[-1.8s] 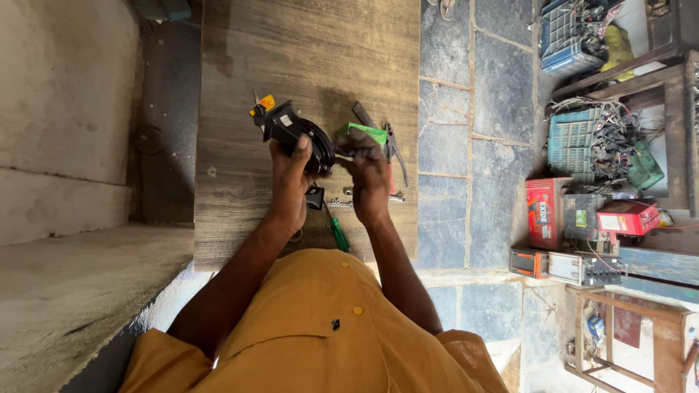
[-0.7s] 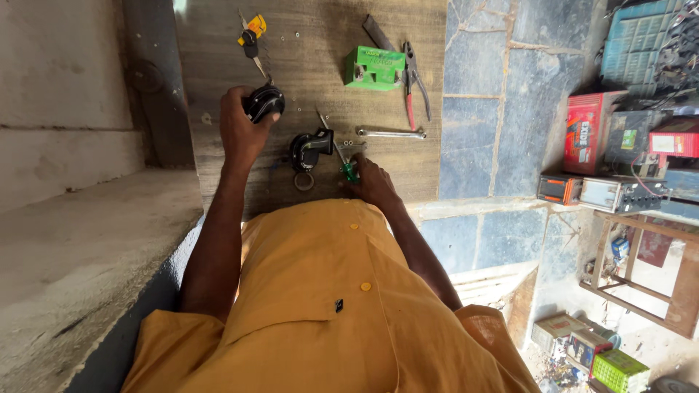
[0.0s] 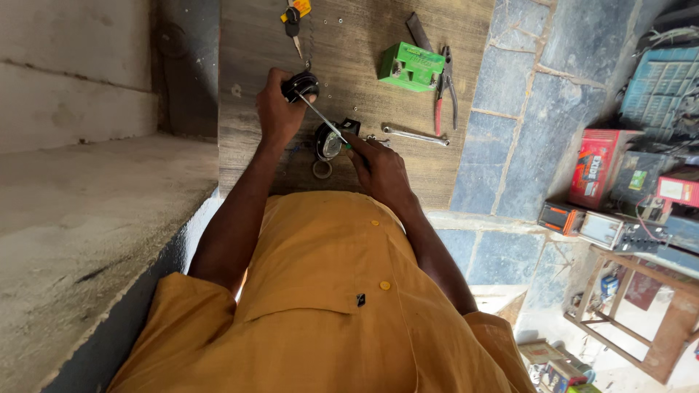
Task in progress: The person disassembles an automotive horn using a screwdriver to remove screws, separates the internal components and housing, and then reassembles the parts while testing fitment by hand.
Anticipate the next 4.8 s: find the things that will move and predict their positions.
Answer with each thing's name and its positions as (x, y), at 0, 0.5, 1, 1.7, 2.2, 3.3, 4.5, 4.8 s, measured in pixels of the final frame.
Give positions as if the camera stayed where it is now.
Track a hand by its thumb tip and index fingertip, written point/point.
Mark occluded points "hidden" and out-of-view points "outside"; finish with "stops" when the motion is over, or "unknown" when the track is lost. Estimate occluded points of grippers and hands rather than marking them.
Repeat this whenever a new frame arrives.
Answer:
right hand: (351, 153)/(346, 131) (348, 150)/(342, 128) (349, 156)/(350, 147) (355, 149)/(360, 131) (361, 150)/(354, 132) (347, 147)/(347, 128) (349, 148)/(344, 125) (347, 143)/(340, 131)

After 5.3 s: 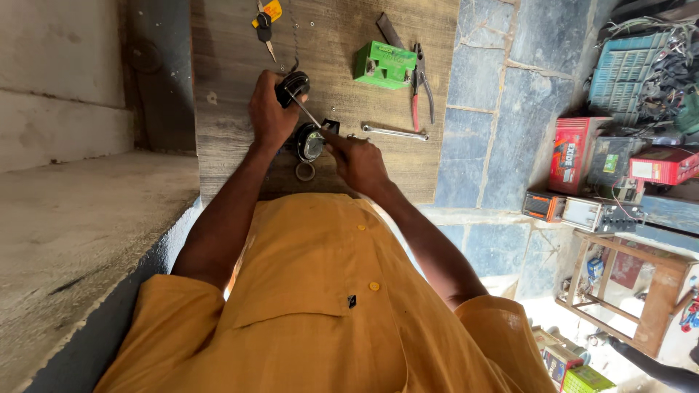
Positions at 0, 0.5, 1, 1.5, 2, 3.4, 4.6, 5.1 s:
black snail horn with blue-white wire: (291, 88) (283, 91) (279, 95) (281, 96) (277, 94) (277, 100) (328, 117) (330, 117)
green-handled screwdriver: (321, 128) (379, 127) (400, 140) stops
tiny steel nut: (333, 108) (333, 108) (333, 108) hidden hidden hidden (340, 119) (349, 119)
left hand: (307, 96)/(284, 84) (294, 94)/(268, 81) (278, 108)/(267, 67) (288, 112)/(266, 72) (285, 113)/(278, 68) (269, 75)/(283, 76) (319, 119)/(345, 74) (315, 118)/(349, 70)
right hand: (329, 150)/(324, 130) (369, 141)/(373, 135) (349, 122)/(347, 113) (328, 109)/(326, 100) (321, 108)/(313, 102) (340, 115)/(334, 102) (347, 122)/(356, 108) (357, 128)/(359, 110)

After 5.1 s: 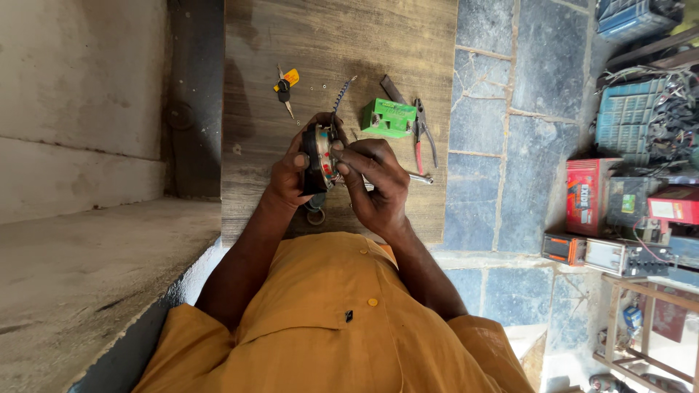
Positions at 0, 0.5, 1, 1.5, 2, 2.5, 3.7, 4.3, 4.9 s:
black snail horn with blue-white wire: (319, 157) (320, 164) (318, 164) (323, 148) (332, 152) (343, 137) (346, 143) (348, 151) (349, 158)
tiny steel nut: (333, 158) (335, 159) (328, 158) (334, 143) (348, 145) (365, 132) (364, 137) (370, 148) (371, 154)
left hand: (304, 158)/(335, 119) (315, 171)/(342, 126) (312, 166)/(338, 126) (316, 149)/(345, 109) (329, 144)/(352, 117) (345, 129)/(364, 108) (348, 134)/(371, 113) (349, 147)/(372, 116) (350, 151)/(372, 126)
right hand: (338, 165)/(338, 150) (338, 168)/(342, 156) (335, 169)/(335, 154) (339, 150)/(339, 139) (352, 148)/(354, 138) (365, 138)/(371, 125) (366, 139)/(373, 130) (370, 154)/(377, 142) (372, 161)/(379, 149)

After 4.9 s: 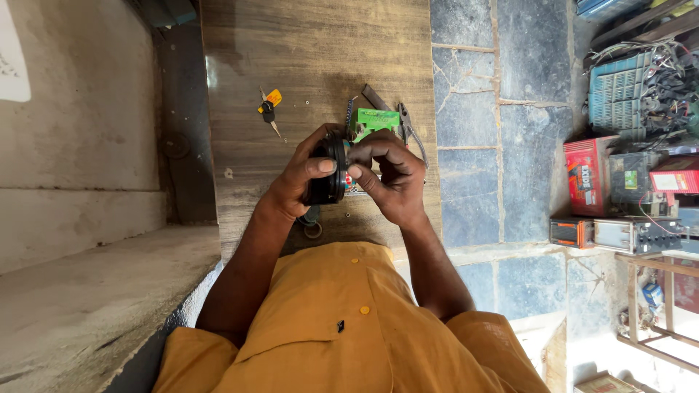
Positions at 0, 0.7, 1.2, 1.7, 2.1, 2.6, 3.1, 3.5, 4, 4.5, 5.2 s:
black snail horn with blue-white wire: (329, 169) (335, 175) (336, 178) (336, 168) (320, 161) (285, 146) (289, 151) (283, 147) (288, 152) (294, 156) (295, 162)
small open-ended steel spanner: (357, 193) (357, 193) (357, 193) (357, 193) (357, 193) hidden hidden hidden (367, 190) (341, 158) (348, 168)
left hand: (327, 163)/(349, 135) (332, 169)/(354, 141) (335, 170)/(356, 146) (331, 163)/(348, 140) (312, 161)/(323, 132) (305, 148)/(259, 106) (306, 154)/(282, 135) (308, 156)/(285, 131) (316, 163)/(293, 141) (322, 166)/(301, 146) (323, 170)/(303, 152)
right hand: (350, 170)/(355, 157) (357, 176)/(358, 163) (357, 175)/(365, 160) (364, 157)/(366, 144) (379, 136)/(377, 138) (359, 200)/(349, 191) (358, 200)/(357, 193) (367, 202)/(359, 191) (363, 205)/(359, 191) (356, 168)/(349, 152) (365, 171)/(355, 161)

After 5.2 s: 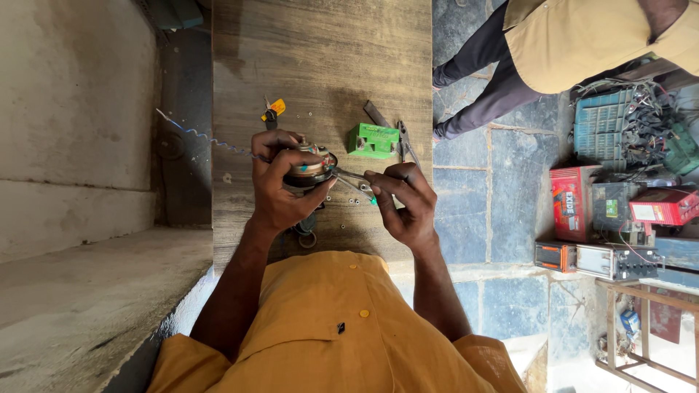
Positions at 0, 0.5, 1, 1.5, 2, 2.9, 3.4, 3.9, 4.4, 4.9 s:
small open-ended steel spanner: (360, 178) (370, 181) (376, 172) (372, 185) (370, 188) (364, 187) (373, 176) (374, 186) (357, 204) (367, 180)
left hand: (333, 178)/(315, 160) (340, 180)/(328, 163) (338, 176)/(325, 163) (337, 180)/(322, 166) stops
right hand: (374, 181)/(367, 171) (361, 181)/(356, 173) (386, 172)/(365, 167) (379, 187)/(363, 179) (382, 196)/(361, 184) (380, 190)/(358, 181) (397, 176)/(372, 174) (391, 191)/(372, 183) (363, 204)/(350, 189) (385, 182)/(364, 177)

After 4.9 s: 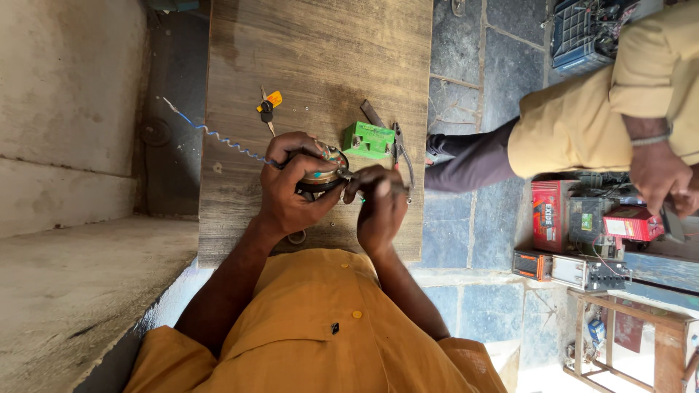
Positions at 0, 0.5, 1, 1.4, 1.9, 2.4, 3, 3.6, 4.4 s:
small open-ended steel spanner: (372, 181) (379, 177) (384, 184) (363, 204) (374, 182) (381, 181) (383, 186) (377, 189) (374, 174)
right hand: (388, 184)/(366, 178) (399, 176)/(372, 175) (398, 191)/(374, 180) (356, 206)/(353, 191) (388, 179)/(366, 181) (394, 181)/(372, 178) (391, 186)/(371, 181) (371, 182)/(362, 178) (385, 169)/(368, 172)

